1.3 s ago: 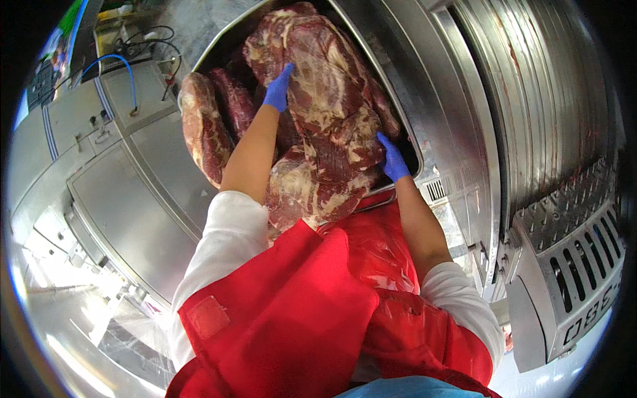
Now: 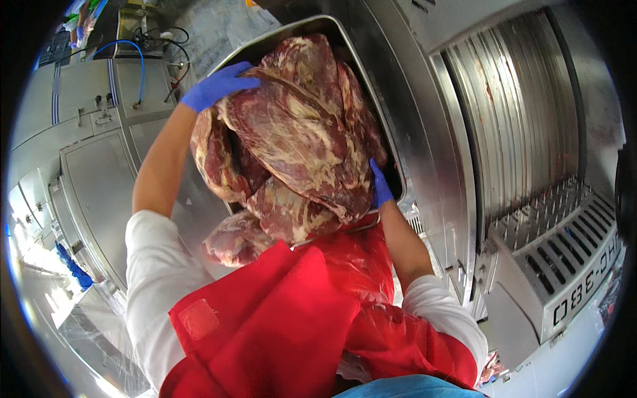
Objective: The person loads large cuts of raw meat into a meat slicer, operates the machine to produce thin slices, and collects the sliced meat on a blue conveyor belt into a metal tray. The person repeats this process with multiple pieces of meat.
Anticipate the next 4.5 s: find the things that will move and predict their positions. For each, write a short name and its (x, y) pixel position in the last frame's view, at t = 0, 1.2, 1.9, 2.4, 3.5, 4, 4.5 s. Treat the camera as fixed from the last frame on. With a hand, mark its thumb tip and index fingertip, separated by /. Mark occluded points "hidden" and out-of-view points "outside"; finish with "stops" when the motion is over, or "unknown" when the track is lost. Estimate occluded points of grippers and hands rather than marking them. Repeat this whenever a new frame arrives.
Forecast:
large fat-capped cut of raw beef: (297, 139) (528, 385) (524, 73) (522, 91) (553, 100) (562, 126) hidden
left hand: (257, 81)/(257, 68) (441, 335)/(488, 377) (447, 67)/(426, 36) (470, 141)/(447, 139) (534, 36)/(500, 4) (548, 41)/(510, 14) (505, 86)/(486, 59)

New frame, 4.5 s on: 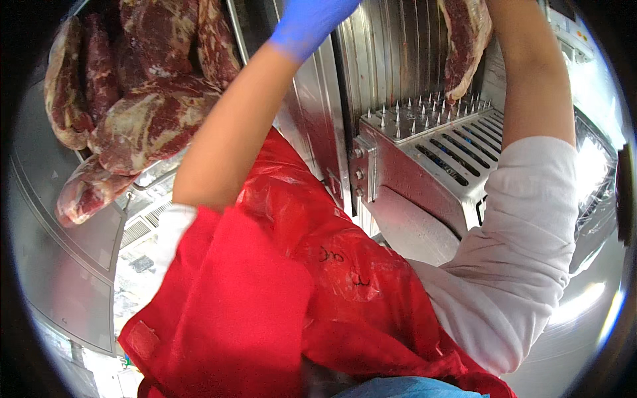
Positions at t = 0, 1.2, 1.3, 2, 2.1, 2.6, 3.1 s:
left hand: outside (147, 133)/(140, 122) (147, 134)/(140, 124) (140, 192)/(130, 181) (137, 208)/(126, 198) (148, 289)/(142, 285) (125, 301)/(120, 297)

